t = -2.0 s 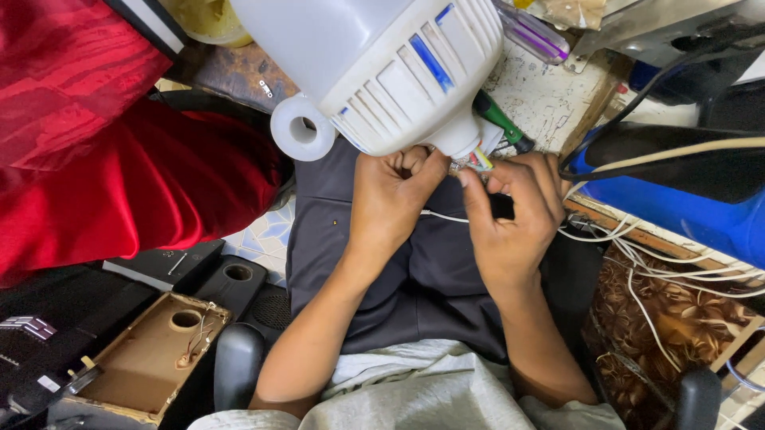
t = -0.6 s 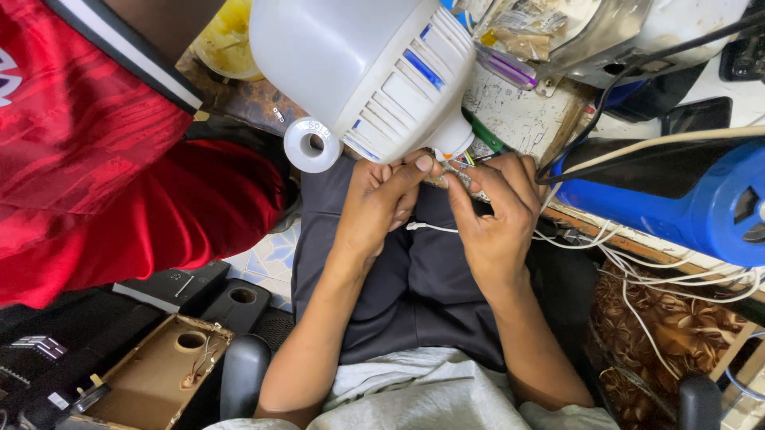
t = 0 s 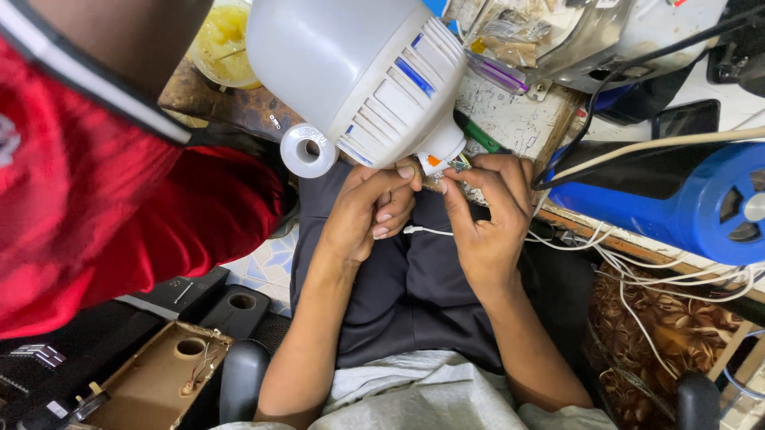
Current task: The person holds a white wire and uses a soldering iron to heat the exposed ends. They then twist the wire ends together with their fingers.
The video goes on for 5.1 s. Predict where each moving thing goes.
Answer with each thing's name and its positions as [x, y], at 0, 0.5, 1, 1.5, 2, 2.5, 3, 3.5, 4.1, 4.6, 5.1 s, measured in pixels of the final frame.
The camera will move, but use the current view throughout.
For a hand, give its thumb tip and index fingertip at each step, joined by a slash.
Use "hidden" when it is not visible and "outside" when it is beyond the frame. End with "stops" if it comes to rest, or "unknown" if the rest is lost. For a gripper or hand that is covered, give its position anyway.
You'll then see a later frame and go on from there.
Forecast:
large white LED bulb: [357, 69] [358, 68] [357, 71] [356, 69] [361, 66] [361, 72] [359, 76] [358, 76] [374, 75] [376, 80] [384, 80]
small white bulb cap with coloured wires: [440, 161] [441, 162] [444, 166] [446, 166] [445, 167] [458, 165] [453, 163] [449, 161] [438, 171] stops
left hand: [410, 171]/[422, 183] [420, 179]/[429, 190] [425, 185]/[433, 195] [432, 182]/[439, 190] [438, 183]/[434, 179] [439, 177]/[435, 173] [428, 169]/[421, 200] [417, 159]/[430, 175] [422, 183]/[414, 181] [437, 194]/[441, 185] [439, 192]/[444, 183]
right hand: [446, 173]/[450, 170] [440, 184]/[444, 178] [439, 186]/[440, 182] [450, 182]/[451, 182] [445, 187]/[447, 187] [460, 179]/[459, 179] stops

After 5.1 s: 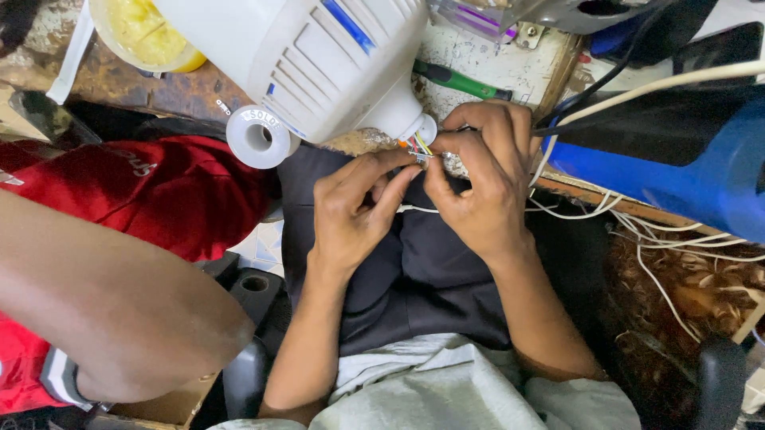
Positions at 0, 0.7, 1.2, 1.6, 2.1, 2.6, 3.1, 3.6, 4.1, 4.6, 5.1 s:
large white LED bulb: [311, 48] [294, 26] stops
left hand: [417, 171]/[420, 161] [407, 161]/[412, 144] [406, 163]/[409, 158] [283, 193]/[323, 209] [155, 175]/[190, 165] [192, 202]/[245, 183] [125, 108]/[96, 61] [153, 96]/[119, 52] [141, 131]/[67, 85] [172, 173]/[153, 146] [171, 157]/[163, 133]
right hand: [435, 147]/[436, 151] [466, 139]/[444, 141] [496, 142]/[456, 151] [494, 147]/[452, 165] [481, 152]/[448, 169] [490, 163]/[449, 188] [484, 162]/[449, 191] stops

